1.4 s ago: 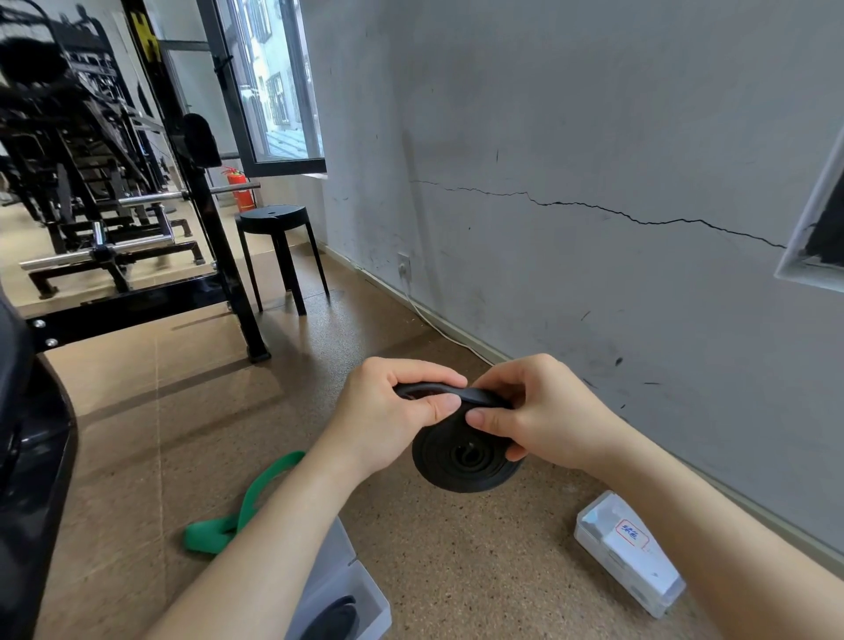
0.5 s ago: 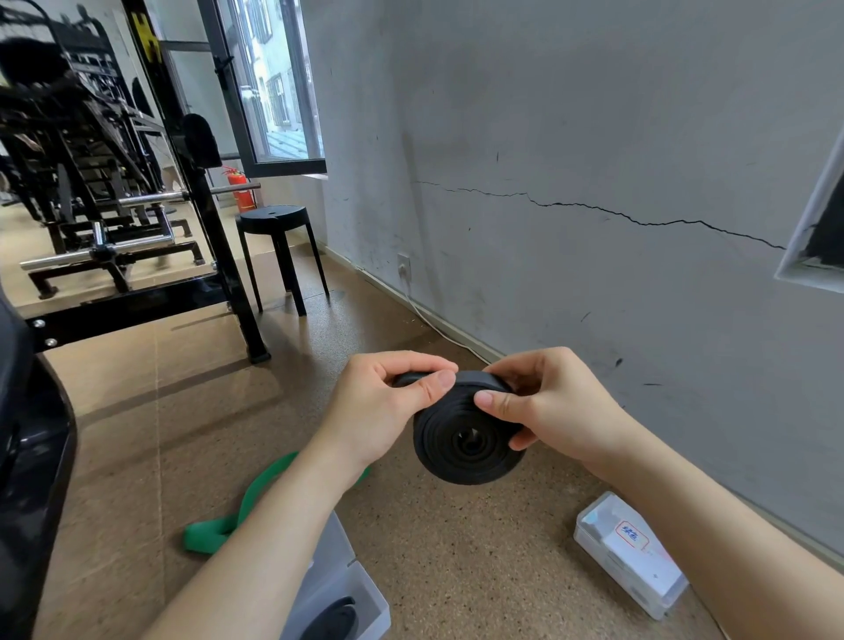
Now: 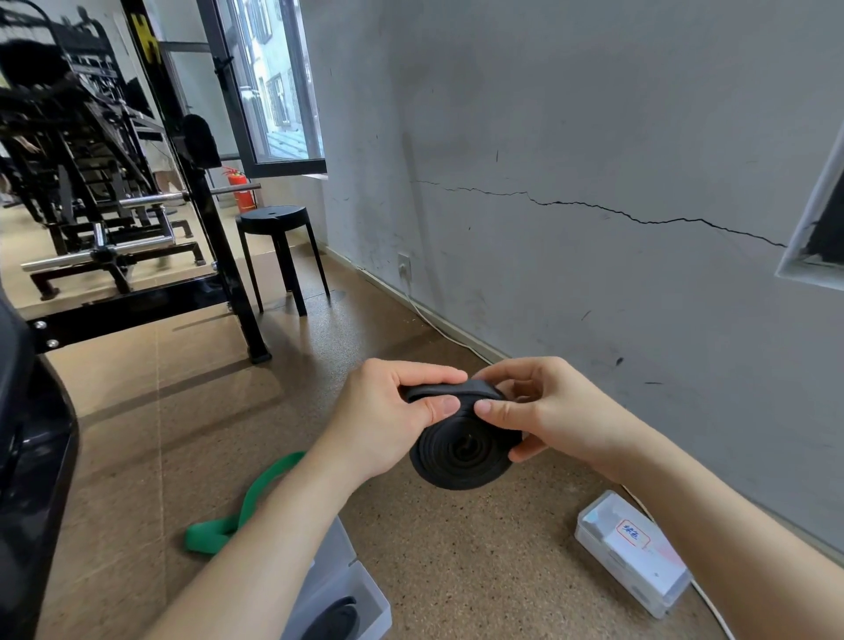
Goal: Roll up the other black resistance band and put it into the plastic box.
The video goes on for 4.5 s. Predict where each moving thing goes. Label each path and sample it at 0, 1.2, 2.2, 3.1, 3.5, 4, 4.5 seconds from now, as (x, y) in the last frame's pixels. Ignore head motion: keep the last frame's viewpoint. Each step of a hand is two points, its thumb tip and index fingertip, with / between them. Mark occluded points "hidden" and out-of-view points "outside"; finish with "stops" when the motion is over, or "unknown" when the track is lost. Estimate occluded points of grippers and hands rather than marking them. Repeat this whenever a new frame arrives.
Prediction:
black resistance band: (464, 438) (460, 417) (466, 443) (445, 428) (400, 435) (331, 524) (326, 623)
left hand: (455, 399)/(466, 371) (454, 411)/(461, 350) (458, 394)/(476, 367) (433, 378)/(441, 365) (400, 427)/(402, 378) (320, 515)/(322, 480) (326, 630)/(322, 596)
right hand: (474, 407)/(466, 393) (472, 389)/(467, 378) (467, 408)/(469, 400) (446, 400)/(447, 389) (405, 405)/(405, 399) (336, 493)/(334, 475) (336, 599)/(327, 597)

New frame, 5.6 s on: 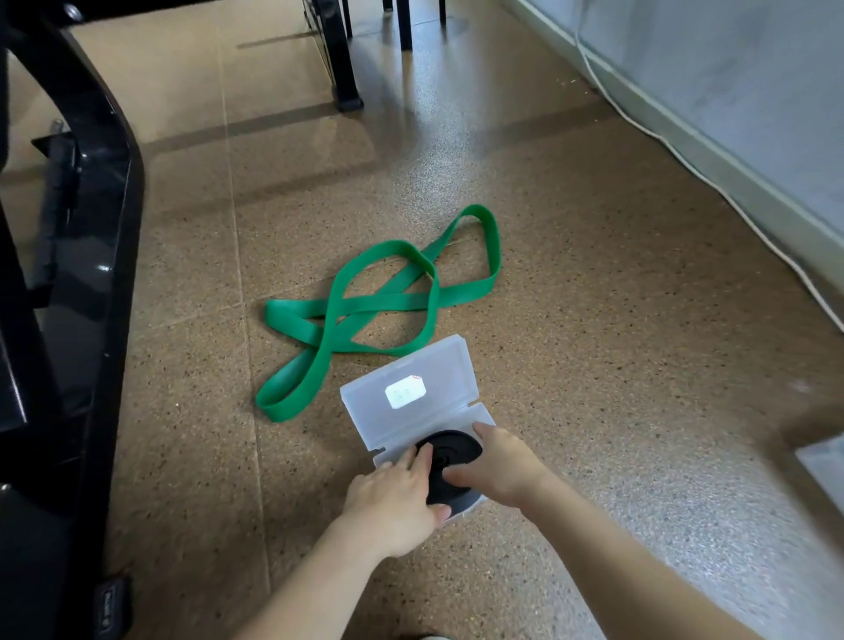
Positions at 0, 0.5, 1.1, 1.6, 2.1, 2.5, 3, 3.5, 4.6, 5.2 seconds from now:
translucent plastic box with hinged lid: (422, 428) (437, 438) (449, 456) (446, 454) (446, 454) (450, 452) (449, 456) (467, 491) (479, 522) (478, 524)
left hand: (449, 499)/(428, 436) (418, 432)/(423, 385) (444, 553)/(422, 479) (451, 506)/(441, 450) (459, 503)/(442, 457) (451, 536)/(432, 477) (462, 513)/(441, 455) (461, 540)/(453, 487) (465, 508)/(448, 501) (456, 502)/(463, 473)
right hand: (446, 471)/(462, 447) (446, 505)/(463, 451) (452, 514)/(483, 460) (455, 516)/(503, 419) (462, 496)/(497, 433) (468, 502)/(493, 434) (460, 503)/(493, 426) (482, 527)/(513, 423) (466, 540)/(525, 488) (471, 536)/(528, 489)

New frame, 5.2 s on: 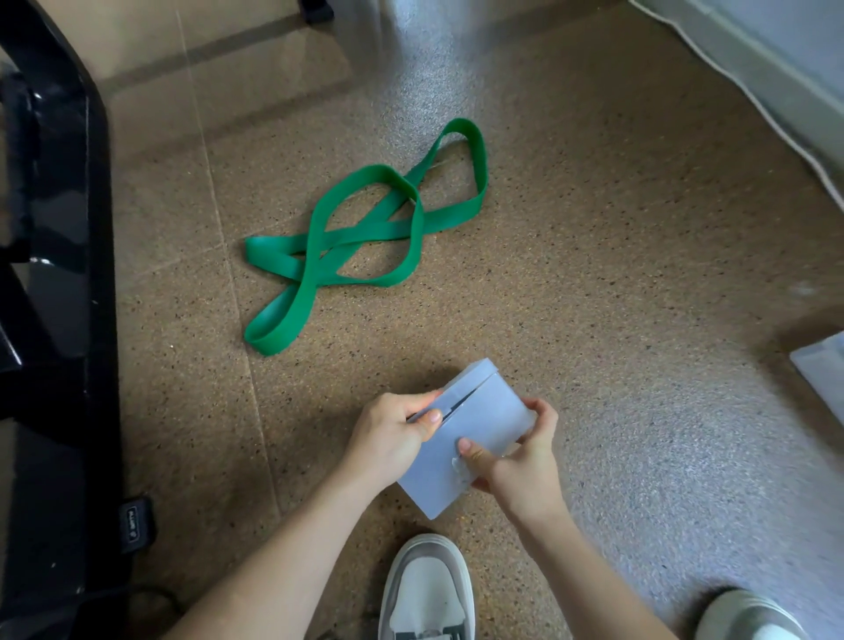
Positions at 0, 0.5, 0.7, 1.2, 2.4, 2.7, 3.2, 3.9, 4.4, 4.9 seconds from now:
translucent plastic box with hinged lid: (464, 435) (461, 438) (457, 440) (449, 430) (462, 424) (465, 423) (456, 407) (466, 440) (540, 277) (727, 87)
left hand: (438, 414)/(447, 389) (441, 423)/(454, 400) (440, 431)/(448, 402) (434, 424)/(452, 388) (459, 469)/(431, 374) (440, 472)/(441, 371) (453, 438)/(435, 381) (416, 436)/(406, 390) (474, 242)/(493, 209) outside
right hand: (454, 444)/(511, 400) (457, 441)/(502, 396) (456, 435)/(501, 387) (444, 421)/(497, 380) (467, 469)/(445, 359) (496, 475)/(469, 375) (485, 462)/(482, 372) (511, 441)/(527, 390) (600, 261)/(608, 249) (784, 105)/(822, 20)

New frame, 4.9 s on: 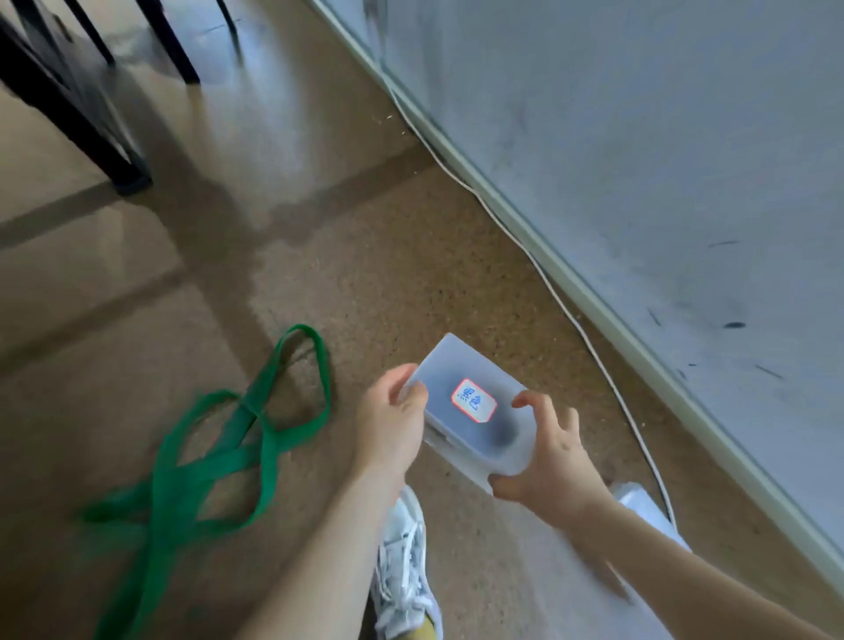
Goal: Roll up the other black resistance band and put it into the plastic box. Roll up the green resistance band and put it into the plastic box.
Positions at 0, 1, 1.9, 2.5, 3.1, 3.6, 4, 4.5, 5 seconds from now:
translucent plastic box with hinged lid: (472, 412) (488, 238) (496, 233) (496, 233) (496, 233) (496, 233) (496, 233) hidden hidden
green resistance band: (211, 468) (211, 468) (228, 437) (421, 468) (477, 543) (544, 559) outside hidden hidden
left hand: (418, 386)/(432, 372) (473, 238)/(471, 224) (334, 380)/(330, 363) (366, 427)/(312, 353) (513, 510)/(496, 474) (595, 522)/(585, 506) outside unknown
right hand: (491, 483)/(509, 409) (492, 250)/(505, 233) (358, 411)/(349, 335) (465, 469)/(452, 464) (511, 547)/(502, 524) (517, 574)/(520, 500) outside unknown

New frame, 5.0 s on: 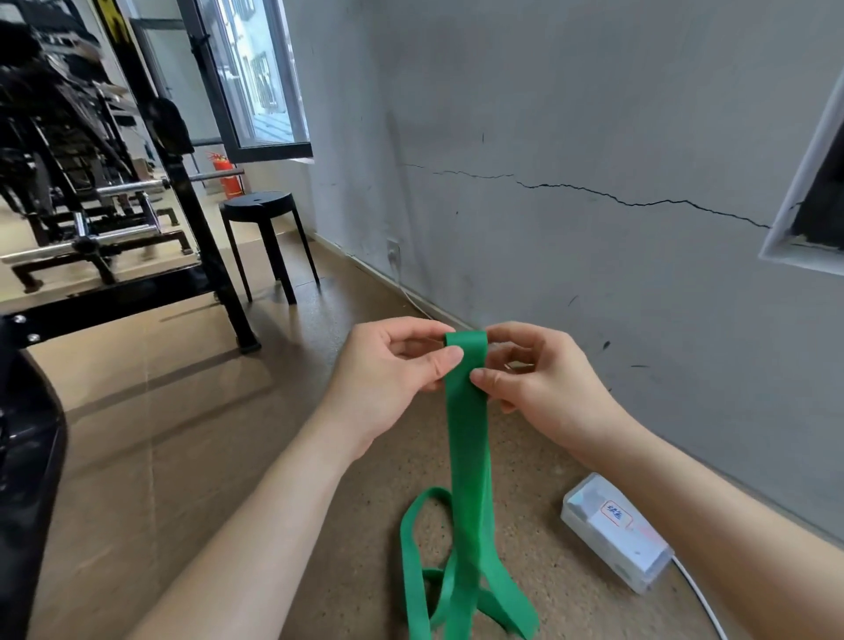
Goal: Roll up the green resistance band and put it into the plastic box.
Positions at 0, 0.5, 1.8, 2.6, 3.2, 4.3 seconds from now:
green resistance band: (470, 475) (472, 477) (460, 489) (461, 485) (479, 495) (499, 498)
left hand: (457, 352)/(458, 332) (458, 353)/(460, 329) (458, 373)/(463, 348) (451, 361)/(451, 346) (493, 400)/(471, 361) (482, 437)/(497, 347)
right hand: (473, 371)/(467, 346) (467, 355)/(473, 335) (465, 373)/(466, 363) (454, 361)/(446, 355) (473, 385)/(478, 360) (479, 384)/(484, 358)

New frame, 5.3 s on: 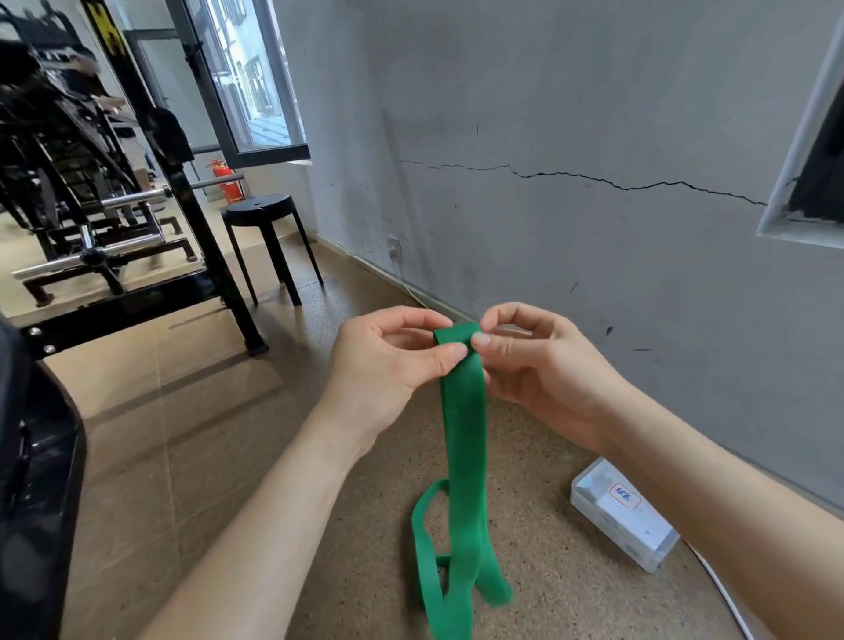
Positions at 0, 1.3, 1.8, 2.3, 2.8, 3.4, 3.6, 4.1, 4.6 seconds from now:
green resistance band: (466, 462) (469, 455) (452, 454) (467, 443) (460, 439) (434, 437) (452, 434) (477, 444) (465, 425)
left hand: (460, 355)/(451, 328) (435, 323)/(435, 303) (459, 357)/(449, 314) (474, 373)/(464, 302) (452, 362)/(445, 317) (412, 329)/(407, 297) (410, 333)/(406, 303) (428, 386)/(430, 333) (450, 363)/(438, 309)
right hand: (473, 341)/(482, 331) (451, 339)/(444, 303) (456, 335)/(449, 342) (461, 351)/(492, 322) (452, 351)/(454, 332) (399, 390)/(422, 309) (413, 396)/(413, 367) (412, 404)/(412, 347) (442, 354)/(433, 336)

